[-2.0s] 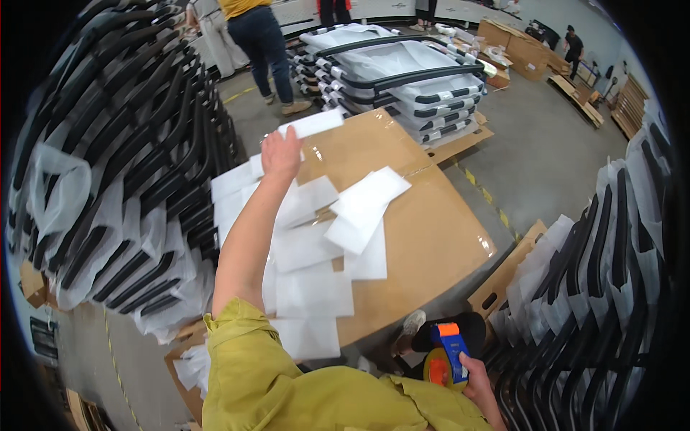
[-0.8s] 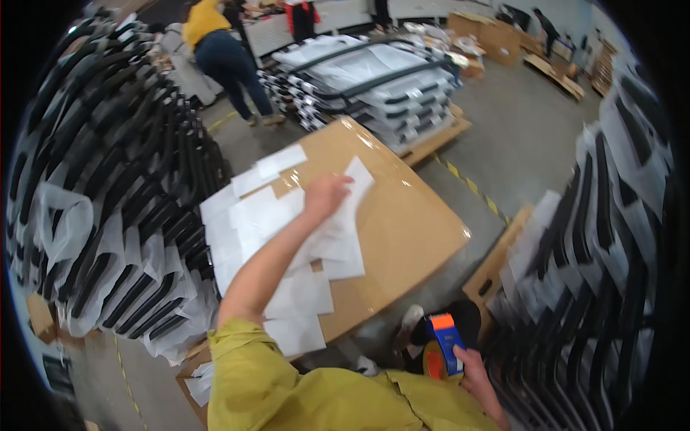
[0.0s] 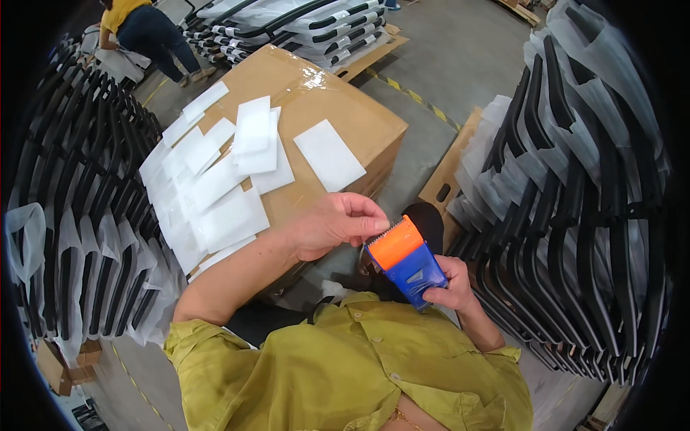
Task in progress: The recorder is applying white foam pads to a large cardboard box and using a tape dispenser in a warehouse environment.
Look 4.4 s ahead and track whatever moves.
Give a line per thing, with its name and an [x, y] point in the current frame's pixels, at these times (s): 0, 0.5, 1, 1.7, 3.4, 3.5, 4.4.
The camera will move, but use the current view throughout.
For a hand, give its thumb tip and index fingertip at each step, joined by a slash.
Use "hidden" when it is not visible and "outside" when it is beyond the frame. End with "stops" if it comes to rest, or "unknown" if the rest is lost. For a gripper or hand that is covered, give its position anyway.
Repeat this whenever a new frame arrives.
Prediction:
blue and orange tape dispenser: [406, 264] [387, 254] [382, 231] [387, 248] [411, 255] [395, 235] [409, 252]
white foam pad: [329, 155] [329, 155] [329, 155] [329, 155] [480, 257] [524, 289] [212, 122]
left hand: [381, 217]/[383, 220] [357, 205]/[357, 212] [320, 131]/[314, 127] [334, 202]/[347, 221] [413, 271]/[418, 266] [419, 285]/[424, 282] [206, 137]/[198, 141]
right hand: [422, 296]/[417, 276] [406, 282]/[404, 270] [396, 244]/[391, 245] [402, 255]/[391, 255] [421, 237]/[405, 239] [424, 231]/[405, 237] [422, 243]/[416, 251]

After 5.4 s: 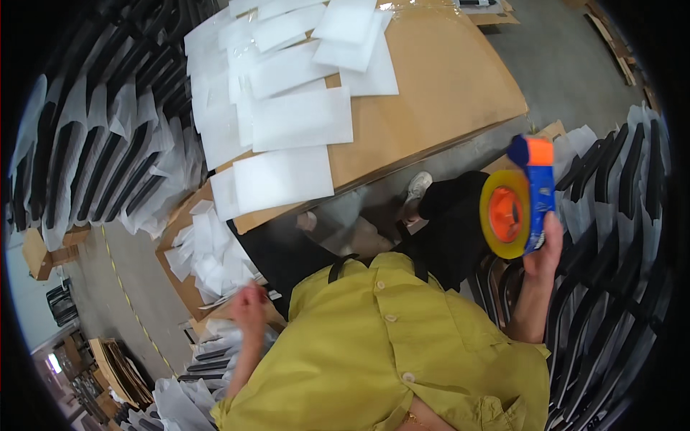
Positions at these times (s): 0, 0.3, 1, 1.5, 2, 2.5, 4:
blue and orange tape dispenser: [520, 199] [545, 160] [528, 141] [524, 114] [532, 146] [554, 151] [538, 235]
white foam pad: [347, 16] [347, 16] [347, 16] [347, 16] [347, 16] [347, 16] [431, 84]
left hand: [251, 283]/[261, 295] [285, 303]/[291, 307] [307, 329]/[313, 331] [298, 295]/[301, 295] [288, 296]/[292, 298] [413, 263]/[415, 256] [437, 113]/[420, 93]
right hand: [550, 216]/[534, 202] [584, 179]/[562, 162] [573, 156]/[547, 143] [566, 121]/[546, 107] [566, 160]/[544, 142] [583, 171]/[566, 155] [549, 263]/[538, 239]

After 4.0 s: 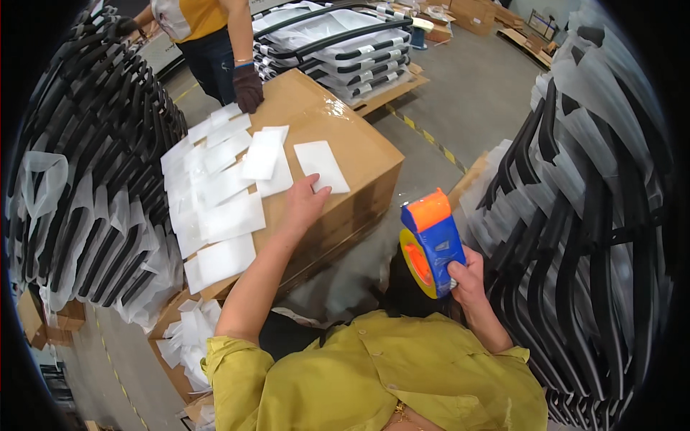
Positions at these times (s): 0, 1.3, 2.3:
blue and orange tape dispenser: [430, 246] [373, 231] [409, 282]
white foam pad: [321, 167] [327, 178] [445, 244]
left hand: [329, 188]/[316, 177] [314, 161]/[307, 146] [388, 250]/[387, 244]
right hand: [451, 263]/[437, 250] [382, 233]/[383, 243] [422, 264]/[413, 270]

